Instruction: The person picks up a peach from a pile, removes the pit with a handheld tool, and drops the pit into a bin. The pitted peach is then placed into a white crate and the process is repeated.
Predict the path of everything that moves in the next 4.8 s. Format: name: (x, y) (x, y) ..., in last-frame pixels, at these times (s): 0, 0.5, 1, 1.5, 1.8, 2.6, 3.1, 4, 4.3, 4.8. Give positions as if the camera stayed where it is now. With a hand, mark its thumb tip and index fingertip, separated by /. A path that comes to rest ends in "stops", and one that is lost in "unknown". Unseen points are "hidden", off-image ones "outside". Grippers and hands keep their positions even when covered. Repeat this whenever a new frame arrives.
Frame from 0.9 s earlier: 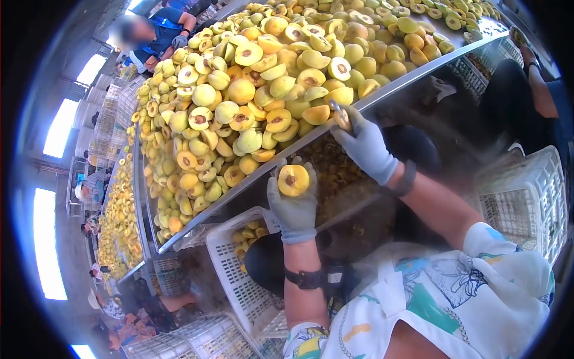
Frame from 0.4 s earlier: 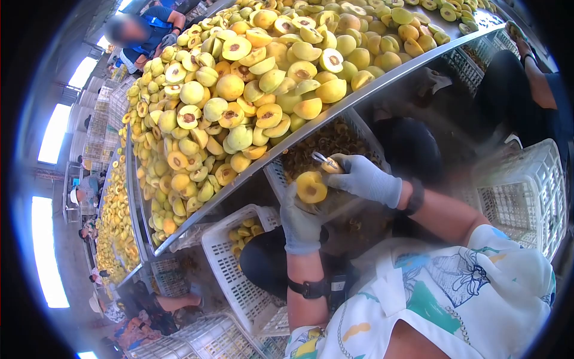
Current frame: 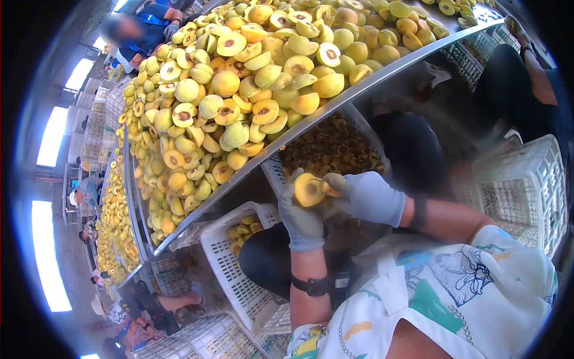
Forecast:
wooden-handled pitting tool: (330, 189) (326, 193) (325, 198) (327, 201) (328, 202) (357, 173) (348, 190) (335, 193) (332, 202) (336, 213)
yellow peach half: (309, 190) (308, 193) (310, 193) (315, 190) (317, 190) (218, 253) hidden hidden hidden hidden
orange-yellow peach half: (251, 149) (251, 149) (251, 149) (251, 149) (251, 149) (251, 149) (246, 145) (312, 193) (312, 195) (322, 200)
left hand: (286, 185)/(300, 172) (290, 183)/(300, 175) (293, 182)/(301, 178) (296, 178)/(309, 175) (297, 176)/(311, 177) (189, 229)/(185, 224) (253, 142)/(242, 151) (291, 184)/(309, 174) (287, 186)/(308, 178) (301, 188)/(318, 183)
right hand: (334, 201)/(334, 185) (336, 202)/(336, 192) (327, 209)/(334, 200) (330, 213)/(331, 207) (332, 217)/(335, 221) (362, 196)/(364, 191) (356, 199)/(355, 194) (341, 207)/(338, 189) (335, 214)/(340, 202) (340, 227)/(346, 231)

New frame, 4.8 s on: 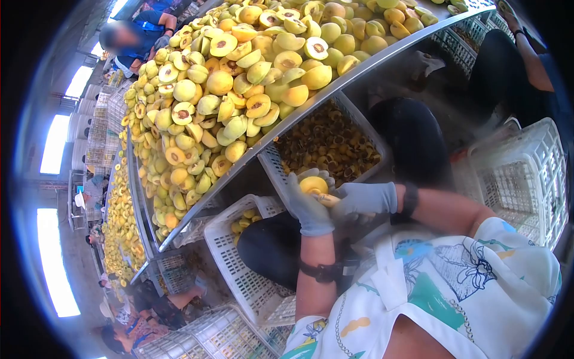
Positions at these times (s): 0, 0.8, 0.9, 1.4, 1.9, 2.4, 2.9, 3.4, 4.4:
wooden-handled pitting tool: (327, 199) (343, 172) (344, 177) (327, 167) (337, 167) (339, 193) (336, 197) (332, 205) (343, 175)
greenish peach half: (235, 127) (235, 127) (233, 126) (275, 166) (323, 190) (319, 194) (317, 196) (314, 195) (220, 261)
left hand: (293, 175)/(309, 170) (218, 156)/(209, 157) (237, 124)/(222, 134) (292, 173)/(254, 159) (325, 187)/(315, 171) (324, 189)/(314, 174) (304, 188)/(307, 178) (291, 184)/(306, 178) (217, 251)/(208, 250)
right hand: (332, 212)/(338, 217) (352, 182)/(351, 173) (353, 186)/(352, 177) (327, 182)/(323, 175) (329, 191)/(327, 180) (346, 205)/(349, 190) (341, 211)/(347, 201) (336, 222)/(334, 214) (348, 189)/(352, 186)

